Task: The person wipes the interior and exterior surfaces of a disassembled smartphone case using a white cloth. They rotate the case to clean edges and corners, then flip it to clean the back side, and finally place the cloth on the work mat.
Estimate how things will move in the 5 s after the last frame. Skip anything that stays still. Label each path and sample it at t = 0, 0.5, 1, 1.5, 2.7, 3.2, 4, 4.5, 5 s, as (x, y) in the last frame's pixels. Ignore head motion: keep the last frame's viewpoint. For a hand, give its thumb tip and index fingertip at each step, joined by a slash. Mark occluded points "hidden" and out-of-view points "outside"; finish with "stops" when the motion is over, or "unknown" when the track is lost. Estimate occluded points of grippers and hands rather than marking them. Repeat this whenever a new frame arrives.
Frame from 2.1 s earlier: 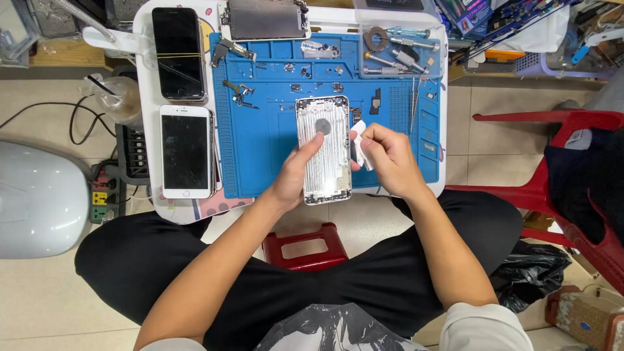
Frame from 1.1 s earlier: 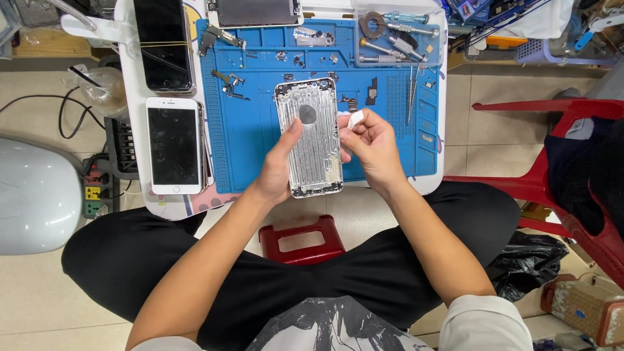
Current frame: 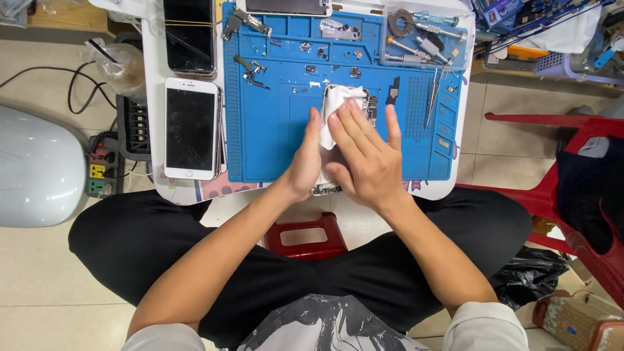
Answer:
silver smartphone back housing: (341, 140) (339, 148) (336, 142) (332, 134) (343, 131) (341, 137) (327, 130) (324, 123) (327, 136)
small white cloth: (338, 110) (343, 105) (345, 101) (331, 127) (341, 152) (341, 148) (323, 153) (312, 157) (318, 151)
left hand: (312, 102)/(361, 111) (324, 105)/(369, 110) (317, 102)/(355, 102) (316, 119)/(350, 130) (333, 125)/(351, 103) (330, 124)/(352, 134) (298, 101)/(337, 120) (300, 91)/(343, 120) (314, 103)/(344, 126)
right hand: (325, 171)/(329, 118) (320, 178)/(331, 112) (321, 155)/(334, 107) (333, 151)/(325, 120) (343, 135)/(340, 135) (347, 128)/(340, 131) (315, 157)/(314, 162) (313, 162)/(313, 166) (316, 158)/(314, 163)

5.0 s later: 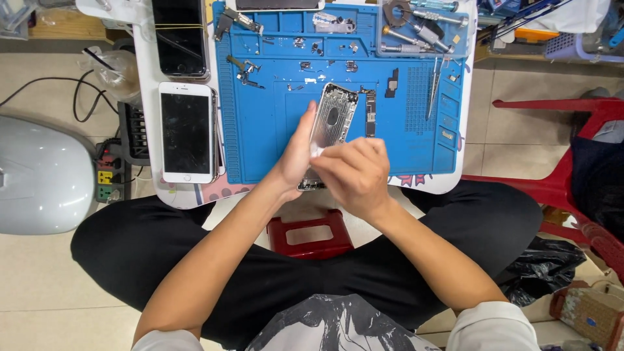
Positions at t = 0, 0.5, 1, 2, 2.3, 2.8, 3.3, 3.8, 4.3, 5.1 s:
silver smartphone back housing: (328, 135) (322, 125) (313, 120) (307, 110) (296, 111) (293, 112) (296, 114) (310, 125) (313, 124) (331, 126)
small white cloth: (317, 151) (309, 162) (312, 163) (314, 156) (341, 130) (327, 139) (330, 122) (333, 128) (333, 132) (329, 141)
left hand: (312, 101)/(346, 123) (290, 82)/(355, 102) (279, 82)/(337, 91) (272, 102)/(331, 75) (260, 127)/(323, 70) (253, 123)/(313, 71) (261, 115)/(303, 86) (288, 124)/(334, 112) (299, 127)/(329, 118) (327, 150)/(337, 110)
right hand: (315, 157)/(313, 163) (311, 165)/(310, 174) (312, 170)/(315, 175) (315, 167)/(315, 170) (342, 135)/(345, 137) (321, 142)/(327, 144) (331, 126)/(334, 125) (336, 127)/(340, 138) (329, 132)/(336, 130) (331, 141)/(334, 145)

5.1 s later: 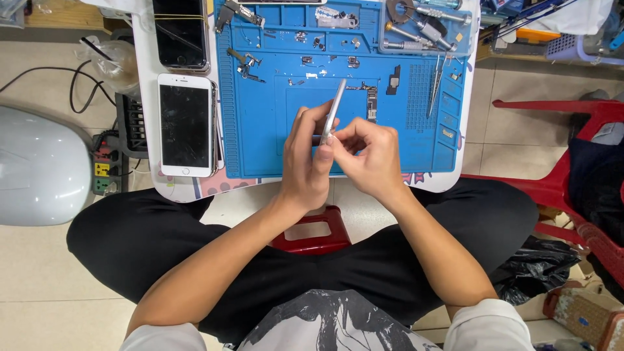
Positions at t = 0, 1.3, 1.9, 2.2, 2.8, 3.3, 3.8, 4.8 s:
silver smartphone back housing: (331, 122) (345, 132) (347, 137) (350, 143) (329, 129) (325, 134) (328, 130) (302, 118)
small white cloth: (328, 137) hidden hidden hidden (354, 130) (342, 118) (345, 114) (321, 125)
left hand: (327, 146)/(337, 106) (340, 171)/(346, 109) (346, 172)/(350, 113) (349, 178)/(353, 117) (312, 144)/(342, 111) (311, 129)/(342, 108) (316, 124)/(341, 118) (286, 114)/(318, 97)
right hand: (330, 138)/(333, 141) (334, 139)/(338, 145) (324, 142)/(348, 152) (334, 137)/(347, 151) (363, 118)/(365, 120) (342, 126)/(343, 122) (348, 119)/(350, 121) (324, 134)/(322, 135)

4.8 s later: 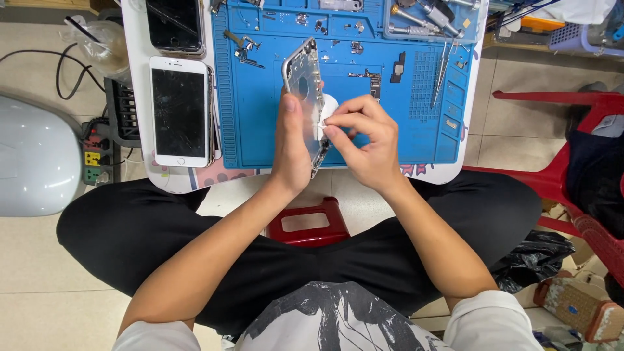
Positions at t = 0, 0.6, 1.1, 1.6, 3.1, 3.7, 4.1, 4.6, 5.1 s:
silver smartphone back housing: (306, 105) (304, 101) (315, 117) (311, 109) (282, 99) (327, 124) (343, 138) (343, 144) (346, 150)
small white cloth: (325, 114) (320, 109) (335, 116) (335, 113) (324, 128) (340, 108) (351, 94) (338, 107) (348, 102)
left hand: (290, 101)/(322, 84) (296, 119)/(316, 96) (306, 151)/(329, 101) (298, 137)/(328, 97) (240, 90)/(273, 66) (296, 92)/(340, 79) (320, 104)/(365, 98) (330, 110)/(369, 108) (342, 110)/(369, 98)
right hand: (327, 123)/(325, 124) (319, 151)/(315, 116) (329, 134)/(327, 135) (330, 131)/(333, 123) (317, 142)/(316, 146) (344, 114)/(339, 115) (354, 94)/(352, 96) (342, 111)/(335, 112) (351, 102)/(345, 104)

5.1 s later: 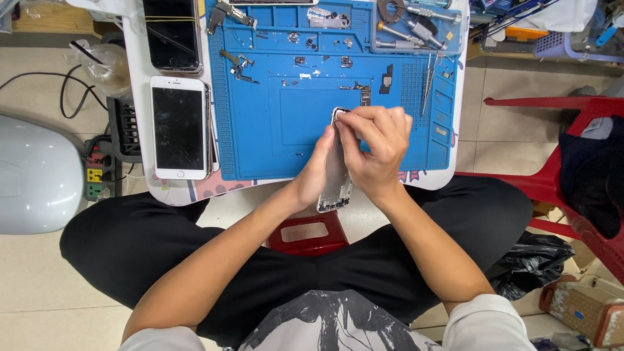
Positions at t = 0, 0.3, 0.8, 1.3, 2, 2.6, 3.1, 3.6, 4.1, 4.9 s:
silver smartphone back housing: (338, 160) (337, 158) (337, 154) (337, 157) (338, 150) (328, 140) (322, 140) (333, 147) (345, 156) (341, 153)
small white cloth: (338, 115) (341, 114) (347, 112) (346, 113) (351, 110) (333, 125) (329, 127) (335, 125) (362, 108) (355, 112)
left hand: (333, 123)/(359, 111) (342, 123)/(351, 113) (327, 118)/(358, 111) (343, 120)/(356, 103) (325, 122)/(353, 115) (319, 131)/(336, 122) (310, 128)/(330, 125) (322, 130)/(353, 116) (333, 144)/(353, 127) (331, 135)/(352, 136)
right hand: (341, 114)/(335, 117) (351, 109)/(342, 113) (346, 112)/(342, 116) (346, 115)/(340, 116) (353, 114)/(350, 112) (335, 130)/(332, 131) (330, 134)/(327, 134) (332, 132)/(332, 132) (366, 103)/(365, 108) (361, 109)/(359, 110)

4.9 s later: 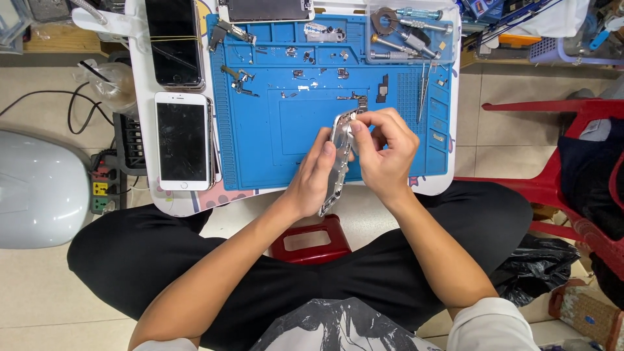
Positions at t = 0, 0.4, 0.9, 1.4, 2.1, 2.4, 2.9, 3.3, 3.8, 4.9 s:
silver smartphone back housing: (338, 161) (335, 157) (332, 157) (332, 156) (338, 162) (325, 150) (323, 149) (320, 144) (318, 140) (323, 145)
small white cloth: (351, 121) (342, 125) (333, 132) (328, 141) (333, 125) (315, 153) (316, 159) (309, 167) (310, 159) (335, 127)
left hand: (328, 144)/(349, 144) (329, 132)/(345, 121) (326, 126)/(348, 116) (324, 132)/(359, 130) (329, 131)/(362, 128) (310, 128)/(354, 139) (299, 120)/(320, 121) (292, 118)/(337, 126) (300, 104)/(347, 123) (316, 120)/(338, 125)
right hand: (356, 118)/(354, 119) (342, 128)/(339, 127) (333, 136)/(333, 134) (326, 145)/(324, 145) (333, 133)/(330, 131) (314, 156)/(312, 156) (318, 159)/(315, 161) (312, 168)/(308, 170) (316, 159)/(313, 163) (334, 135)/(330, 133)

